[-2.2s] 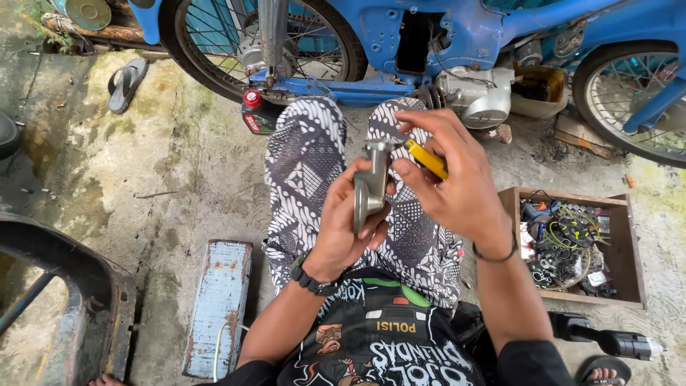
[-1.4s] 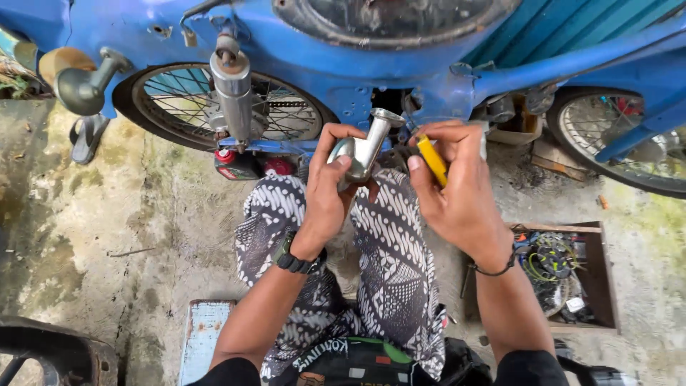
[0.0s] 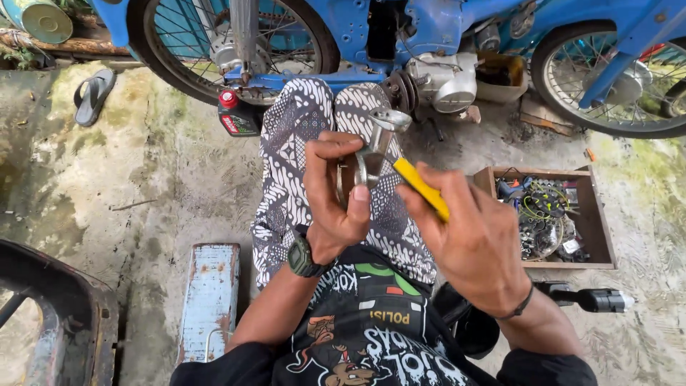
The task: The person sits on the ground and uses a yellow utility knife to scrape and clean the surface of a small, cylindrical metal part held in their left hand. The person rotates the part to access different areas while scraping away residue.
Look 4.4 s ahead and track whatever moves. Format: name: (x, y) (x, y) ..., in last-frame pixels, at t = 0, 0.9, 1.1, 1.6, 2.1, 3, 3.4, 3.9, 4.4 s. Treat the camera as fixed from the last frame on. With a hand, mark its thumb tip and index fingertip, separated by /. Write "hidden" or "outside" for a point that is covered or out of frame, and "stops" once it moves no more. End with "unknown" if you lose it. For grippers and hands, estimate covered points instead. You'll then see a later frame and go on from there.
silver metal part with stem: (370, 159) (367, 166) (369, 158) (385, 152) (380, 152) (376, 155) stops
yellow utility knife: (420, 186) (415, 188) (410, 188) (423, 184) (417, 163) (426, 170) (413, 169) stops
left hand: (360, 184)/(357, 152) (351, 189)/(349, 163) (352, 181)/(353, 153) (370, 170)/(371, 147) (351, 151)/(374, 138) (344, 150)/(368, 145) (342, 143)/(373, 143) stops
right hand: (401, 198)/(426, 183) (392, 195)/(403, 176) (389, 196)/(406, 177) (402, 191)/(423, 182) (405, 165)/(416, 152) (411, 169)/(426, 163) (401, 169)/(411, 160) (402, 169)/(412, 159) (399, 176)/(416, 167)

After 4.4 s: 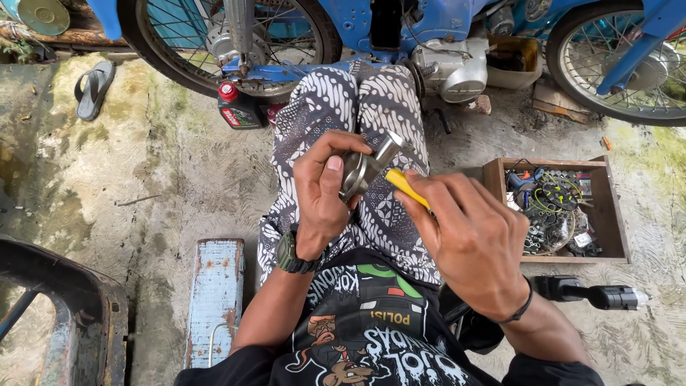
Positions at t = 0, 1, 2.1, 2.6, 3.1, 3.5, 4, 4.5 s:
silver metal part with stem: (368, 167) (367, 167) (341, 142) (335, 162) (341, 200) (347, 191) stops
yellow utility knife: (408, 188) (407, 191) (437, 169) (440, 193) (416, 246) (401, 251) stops
left hand: (333, 158)/(368, 151) (339, 166)/(361, 155) (319, 153)/(320, 128) (299, 169)/(318, 142) (316, 212)/(328, 183) (331, 200)/(338, 175) (328, 194)/(332, 170) (328, 200)/(331, 172)
right hand: (396, 192)/(414, 183) (397, 202)/(413, 186) (437, 193)/(444, 161) (441, 210)/(462, 200) (423, 265)/(446, 249) (376, 246)/(393, 215) (373, 230)/(384, 211) (374, 233)/(385, 219)

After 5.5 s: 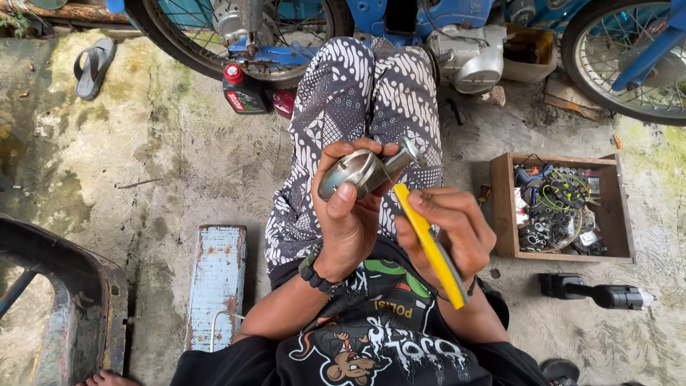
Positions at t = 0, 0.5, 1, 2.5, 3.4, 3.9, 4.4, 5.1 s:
silver metal part with stem: (364, 172) (369, 171) (366, 171) (383, 171) stops
yellow utility knife: (429, 242) (429, 244) (425, 248) (434, 243) (434, 245) (431, 246) (437, 244) (443, 239)
left hand: (353, 186)/(352, 155) (354, 182)/(355, 152) (352, 180)/(354, 152) (364, 181)/(368, 152) (359, 178)/(362, 150) (357, 175)/(364, 150) (362, 176)/(367, 151) (365, 178)/(372, 150)
right hand: (399, 224)/(411, 202) (398, 223)/(409, 203) (395, 227)/(405, 206) (403, 223)/(414, 206) (405, 228)/(411, 205) (404, 224)/(410, 207) (406, 219)/(417, 204) (413, 212)/(426, 194)

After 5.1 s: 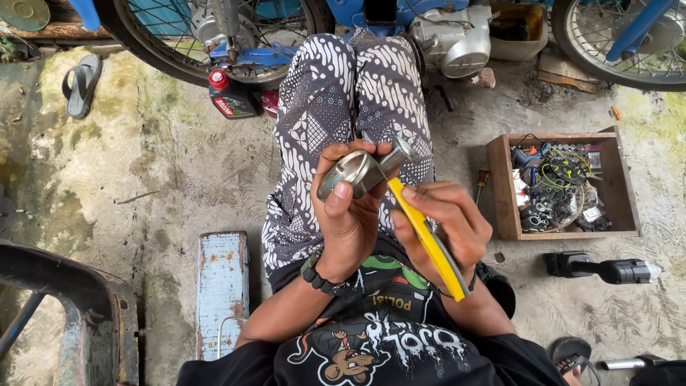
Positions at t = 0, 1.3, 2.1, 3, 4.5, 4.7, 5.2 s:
yellow utility knife: (427, 237) (430, 242) (432, 239) (428, 245) (427, 248) (429, 245) (423, 251)
right hand: (395, 211)/(407, 192) (395, 226)/(400, 206) (396, 219)/(404, 203) (393, 223)/(400, 206) (394, 225)/(403, 209) (395, 222)/(404, 206) (390, 227)/(401, 212)

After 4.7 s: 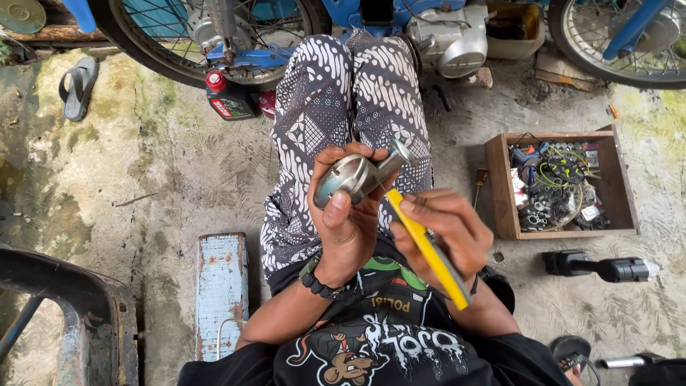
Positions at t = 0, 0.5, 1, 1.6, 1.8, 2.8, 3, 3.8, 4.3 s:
yellow utility knife: (427, 247) (421, 253) (418, 254) (421, 251) (419, 253) (424, 248) (423, 248) (415, 257) (420, 253)
left hand: (341, 190)/(344, 152) (338, 191)/(342, 153) (333, 187)/(340, 151) (333, 183)/(342, 159) (335, 184)/(342, 183) (335, 189)/(335, 179) (336, 188)/(336, 178) (332, 186)/(338, 176) (331, 188)/(336, 171)
right hand: (392, 224)/(402, 207) (388, 229)/(398, 214) (384, 233)/(393, 220) (387, 232)/(399, 216) (387, 234)/(399, 217) (390, 225)/(403, 206) (391, 227)/(401, 208) (380, 238)/(392, 222) (387, 233)/(399, 218)

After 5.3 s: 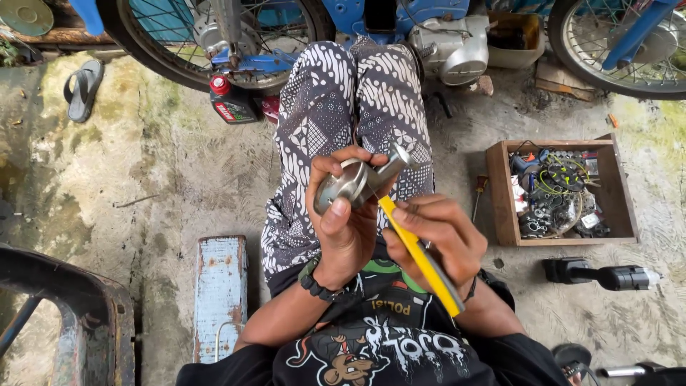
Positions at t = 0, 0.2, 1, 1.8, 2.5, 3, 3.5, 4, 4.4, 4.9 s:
silver metal part with stem: (357, 181) (357, 181) (357, 182) (357, 182) (358, 181) (357, 183) (357, 183) (358, 166) (362, 120) (372, 62)
yellow utility knife: (419, 253) (421, 252) (425, 253) (430, 249) (429, 250) (422, 256) (422, 256) (426, 234) (427, 196) (441, 123)
left hand: (342, 197)/(340, 172) (340, 198)/(341, 171) (339, 194)/(341, 167) (340, 192)/(342, 163) (340, 193)/(342, 163) (340, 192)/(342, 165) (339, 192)/(339, 164) (339, 174)/(341, 149) (345, 122)/(346, 107) (356, 59)/(357, 55)
right hand: (386, 231)/(396, 214) (387, 229)/(400, 211) (389, 239)/(399, 218) (392, 226)/(399, 209) (394, 231)/(400, 215) (386, 235)/(392, 221) (388, 241)/(389, 221) (392, 219)/(398, 199) (392, 179)/(399, 162) (407, 107)/(416, 90)

